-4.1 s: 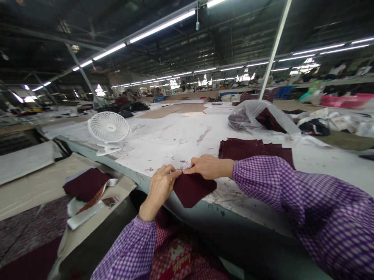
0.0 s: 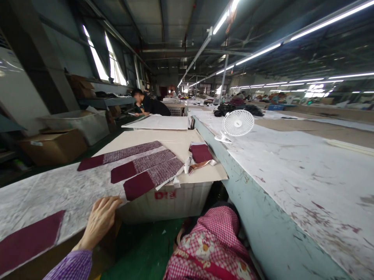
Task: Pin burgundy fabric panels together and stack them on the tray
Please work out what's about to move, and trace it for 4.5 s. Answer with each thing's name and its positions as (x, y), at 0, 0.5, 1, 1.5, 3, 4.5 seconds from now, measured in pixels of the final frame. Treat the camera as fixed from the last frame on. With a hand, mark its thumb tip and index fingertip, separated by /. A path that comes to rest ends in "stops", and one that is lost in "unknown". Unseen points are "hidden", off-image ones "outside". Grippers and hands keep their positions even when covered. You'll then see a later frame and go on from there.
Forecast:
speckled burgundy panel stack: (153, 177) (153, 177) (151, 179) (153, 178) (149, 190) (148, 192)
white cloth strip: (183, 168) (183, 168) (182, 171) (193, 179) (196, 175) (196, 175)
left hand: (113, 209)/(124, 202) (127, 201)/(130, 194) (143, 191)/(149, 186) (143, 192)/(149, 185) (160, 196)/(155, 193) (159, 194)/(159, 193)

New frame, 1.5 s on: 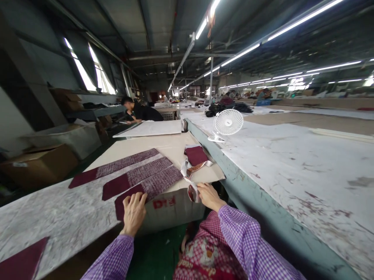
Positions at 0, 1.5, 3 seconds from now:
speckled burgundy panel stack: (150, 188) (146, 201) (145, 203)
left hand: (140, 204)/(146, 196) (158, 206)/(153, 204) (157, 204)/(157, 203)
right hand: (200, 194)/(196, 193) (180, 205)/(175, 205) (164, 207)/(158, 198)

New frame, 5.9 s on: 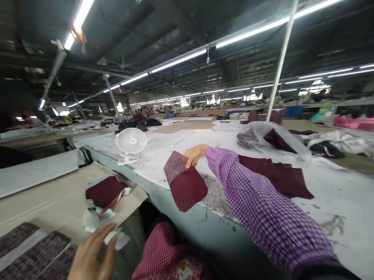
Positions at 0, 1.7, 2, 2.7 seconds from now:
pile of burgundy fabric pieces: (279, 177) (252, 183) (248, 185) (252, 186)
right hand: (186, 171)/(185, 169) (256, 168)/(251, 161) (247, 169)/(244, 162) (255, 140)/(255, 136)

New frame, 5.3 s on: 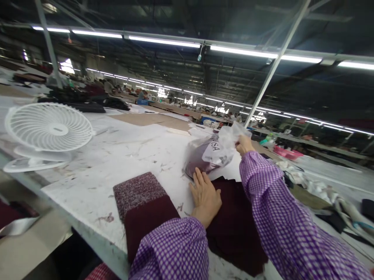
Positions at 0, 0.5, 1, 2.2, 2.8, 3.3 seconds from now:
translucent plastic bag of fabric: (212, 154) (225, 167) (262, 173) (252, 170) (256, 171) (249, 172)
left hand: (216, 190)/(204, 174) (221, 182)/(211, 172) (236, 173)/(239, 169) (214, 149)/(212, 153) (214, 163)/(215, 162) (213, 165)/(203, 156)
right hand: (236, 131)/(235, 132) (270, 164)/(273, 171) (277, 154)/(252, 158) (261, 174)/(264, 146) (206, 169)/(201, 171) (215, 159)/(212, 163)

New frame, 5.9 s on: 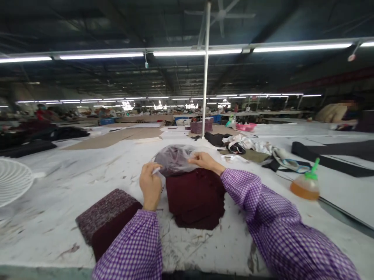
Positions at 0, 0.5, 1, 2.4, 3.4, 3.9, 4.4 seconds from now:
translucent plastic bag of fabric: (177, 159) (176, 170) (180, 158) (176, 159) (176, 161) (175, 154) (168, 167)
bunch of burgundy fabric pieces: hidden hidden hidden (195, 197) (200, 196) (204, 196) hidden
left hand: (156, 175)/(163, 166) (199, 160)/(188, 156) (165, 142)/(160, 150) (165, 135)/(163, 132) (155, 158)/(161, 159) (147, 152)/(167, 132) (176, 151)/(192, 147)
right hand: (189, 156)/(196, 161) (187, 147)/(181, 152) unknown

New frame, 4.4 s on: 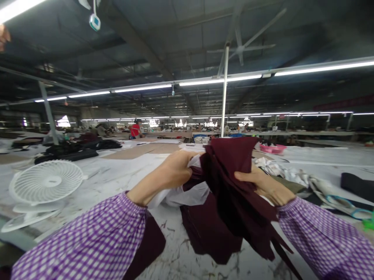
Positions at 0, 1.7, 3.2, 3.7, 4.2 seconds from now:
translucent plastic bag of fabric: (184, 185) (184, 193) (194, 188) (187, 183) (183, 185)
bunch of burgundy fabric pieces: hidden hidden hidden (278, 224) (243, 251)
left hand: (192, 171)/(207, 168) (178, 178)/(201, 166) (183, 179)/(203, 164) (175, 165)/(187, 153) (176, 171)/(192, 158)

